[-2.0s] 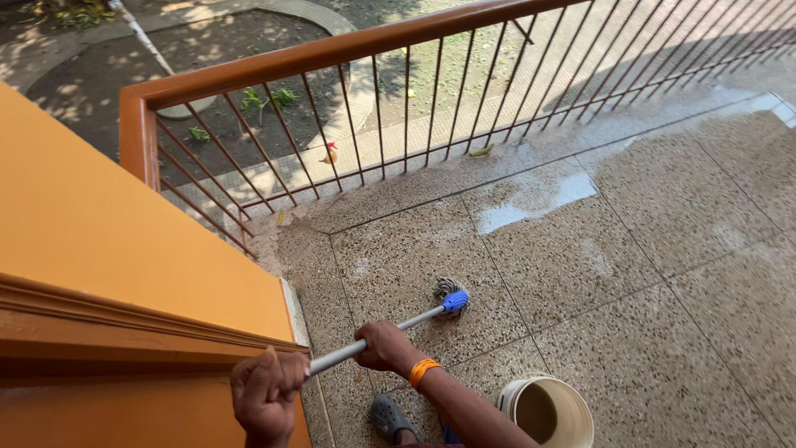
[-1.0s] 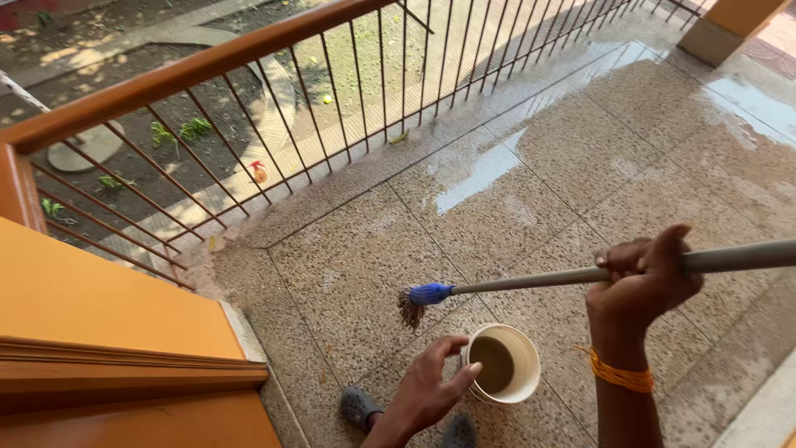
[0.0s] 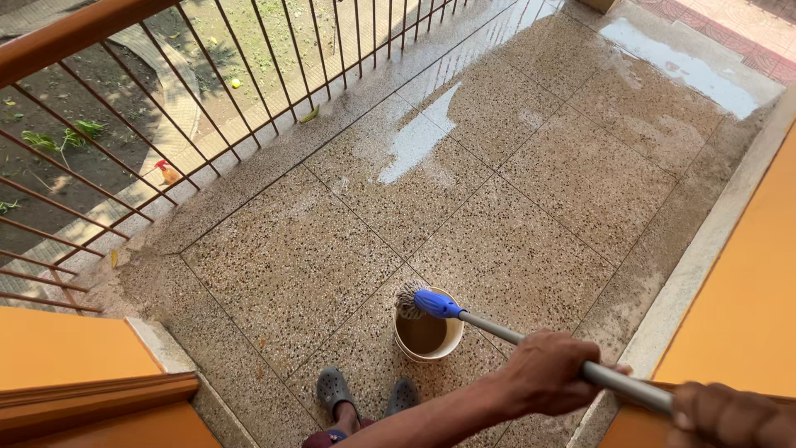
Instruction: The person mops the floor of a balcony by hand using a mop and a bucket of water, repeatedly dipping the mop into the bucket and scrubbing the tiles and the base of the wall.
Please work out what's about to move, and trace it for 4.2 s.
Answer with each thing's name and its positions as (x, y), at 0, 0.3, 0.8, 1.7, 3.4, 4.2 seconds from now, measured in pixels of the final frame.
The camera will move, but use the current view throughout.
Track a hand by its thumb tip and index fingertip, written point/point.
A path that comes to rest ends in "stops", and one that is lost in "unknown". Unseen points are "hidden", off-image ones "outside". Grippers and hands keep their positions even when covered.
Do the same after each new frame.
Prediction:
string mop with grey and blue handle: (541, 350) (561, 360) (564, 386) (567, 363) (513, 319) (228, 308)
left hand: (619, 375)/(578, 384) (656, 398)/(615, 408) (525, 380)/(510, 368) (610, 380)/(588, 377) (546, 324)/(538, 333) (236, 302)/(240, 307)
right hand: (732, 383)/(682, 416) (731, 378)/(677, 404) (569, 348)/(546, 370) (789, 384)/(781, 426) unknown

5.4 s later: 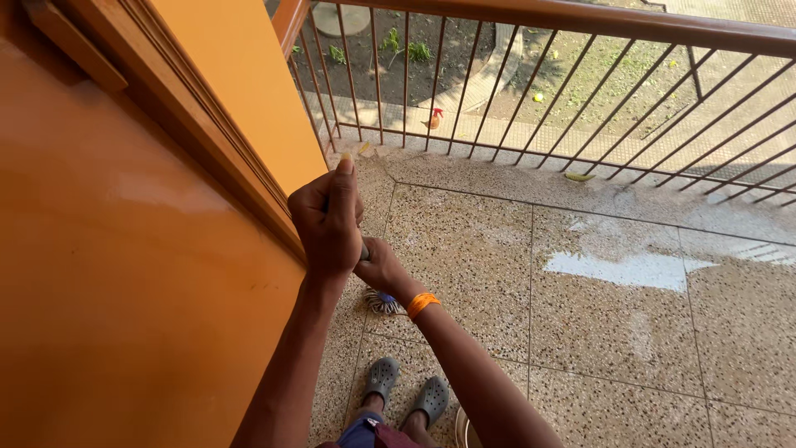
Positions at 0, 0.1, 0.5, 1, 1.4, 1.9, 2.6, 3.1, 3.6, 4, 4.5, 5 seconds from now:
string mop with grey and blue handle: (366, 255) (368, 256) (335, 229) (296, 236) (299, 271) (319, 310) (382, 302) (329, 280) (301, 288) (303, 294) (356, 330) (378, 230)
left hand: (343, 165)/(344, 218) (346, 165)/(348, 216) (274, 130)/(288, 183) (185, 139)/(210, 188) (149, 191)/(168, 234) (173, 264)/(189, 297) (305, 265)/(319, 304) (344, 303)/(317, 331) (281, 283)/(268, 315) (210, 269)/(223, 310) (284, 338)/(286, 339) (284, 325)/(280, 320)
right hand: (352, 261)/(361, 263) (353, 260)/(362, 262) (325, 236)/(336, 251) (291, 247)/(299, 252) (280, 276)/(290, 287) (301, 315)/(308, 321) (366, 296)/(379, 309) (318, 288)/(329, 279) (290, 302)/(301, 291) (295, 305)/(299, 304) (344, 342)/(342, 339) (358, 233)/(373, 249)

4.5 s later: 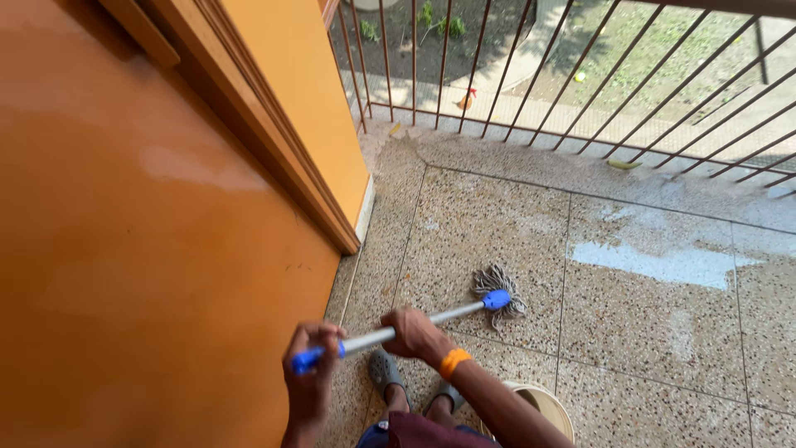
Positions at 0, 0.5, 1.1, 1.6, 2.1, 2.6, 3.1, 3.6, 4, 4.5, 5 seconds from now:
string mop with grey and blue handle: (400, 330) (427, 226) (392, 247) (423, 272) (417, 295) (411, 315) (376, 277) (329, 261) (322, 261) (357, 288) (376, 293)
left hand: (333, 339)/(334, 339) (330, 323)/(324, 316) (316, 320)/(311, 316) (316, 352)/(307, 349) (378, 246)/(383, 286) (341, 279)/(340, 325) (413, 293)/(385, 328) (302, 234)/(297, 271) (228, 211)/(233, 256) (250, 246)/(255, 285) (307, 251)/(303, 294)
right hand: (383, 338)/(381, 335) (406, 228)/(420, 246) (368, 244)/(381, 262) (398, 257)/(409, 281) (394, 291)/(397, 302) (380, 299)/(397, 320) (351, 268)/(363, 273) (315, 267)/(324, 266) (306, 267)/(320, 269) (346, 291)/(353, 298) (369, 282)/(382, 296)

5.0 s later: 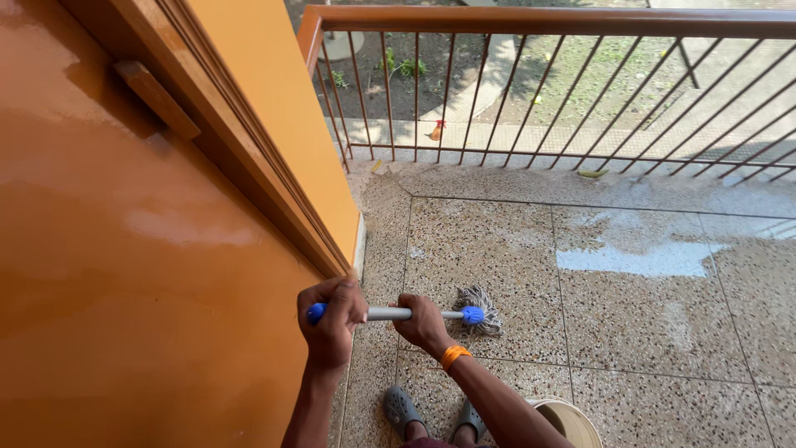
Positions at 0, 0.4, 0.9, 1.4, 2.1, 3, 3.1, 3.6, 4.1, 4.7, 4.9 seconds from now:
string mop with grey and blue handle: (405, 314) (360, 319) (352, 331) (336, 346) (356, 355) (397, 401) (393, 404) (349, 379) (309, 367) (360, 373) (397, 385)
left hand: (347, 277)/(347, 318) (374, 296)/(370, 342) (375, 303)/(351, 345) (293, 327)/(292, 370) (272, 314)/(275, 361) (272, 413)/outside (290, 440)/outside (325, 402)/(332, 419) (219, 373)/(223, 421) (236, 363)/(249, 390) (280, 377)/(287, 418)
right hand: (391, 307)/(405, 319) (367, 295)/(372, 307) (334, 315)/(337, 325) (319, 348)/(327, 344) (334, 356)/(343, 355) (374, 392)/(381, 397) (366, 392)/(373, 397) (330, 381)/(339, 375) (289, 370)/(302, 364) (337, 375)/(351, 372) (377, 384)/(386, 383)

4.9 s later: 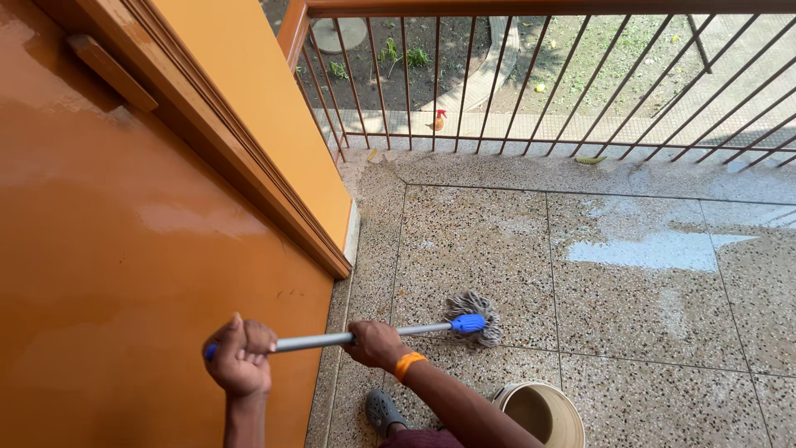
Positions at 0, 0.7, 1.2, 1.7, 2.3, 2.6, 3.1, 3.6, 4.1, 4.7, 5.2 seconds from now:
string mop with grey and blue handle: (354, 337) (417, 343) (378, 331) (334, 288) (280, 253) (259, 232) (270, 238) (348, 282) (365, 255) (323, 227) (299, 225)
left hand: (230, 318)/(237, 355) (358, 331)/(357, 370) (419, 382)/(383, 411) (324, 275)/(318, 306) (208, 216)/(206, 251) (173, 180)/(173, 215) (158, 184)/(157, 216) (249, 256)/(250, 281) (298, 217)/(307, 236) (320, 190)/(308, 226) (229, 185)/(234, 219)
right hand: (343, 342)/(352, 342) (401, 331)/(411, 340) (357, 308)/(371, 320) (326, 295)/(332, 290) (271, 268)/(284, 265) (252, 248)/(266, 247) (269, 251)/(281, 254) (349, 292)/(357, 296) (357, 253)/(370, 268) (312, 238)/(324, 241) (290, 246)/(301, 245)

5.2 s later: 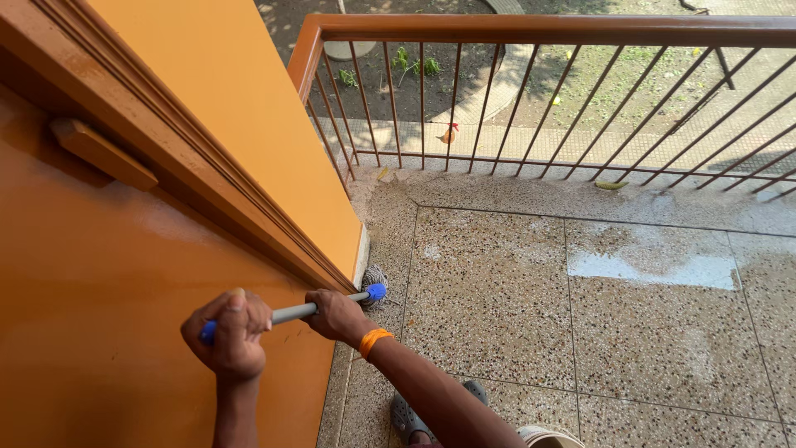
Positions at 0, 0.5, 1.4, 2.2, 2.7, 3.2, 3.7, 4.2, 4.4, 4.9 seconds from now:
string mop with grey and blue handle: (313, 309) (295, 305) (416, 319) (362, 305) (301, 294) (339, 315) (422, 321) (445, 306) (430, 305) (366, 300)
left hand: (233, 295)/(239, 333) (157, 279)/(166, 324) (324, 298)/(330, 345) (344, 298)/(345, 329) (204, 270)/(211, 313) (214, 304)/(222, 342) (336, 316)/(339, 352) (444, 302)/(421, 342) (480, 325)/(443, 359) (356, 298)/(364, 319)
right hand: (300, 316)/(312, 312) (277, 316)/(294, 314) (391, 306)/(404, 324) (348, 313)/(354, 305) (291, 303)/(302, 294) (335, 324)/(342, 314) (400, 321)/(423, 333) (417, 278)/(429, 300) (400, 277)/(411, 294) (354, 302)/(360, 302)

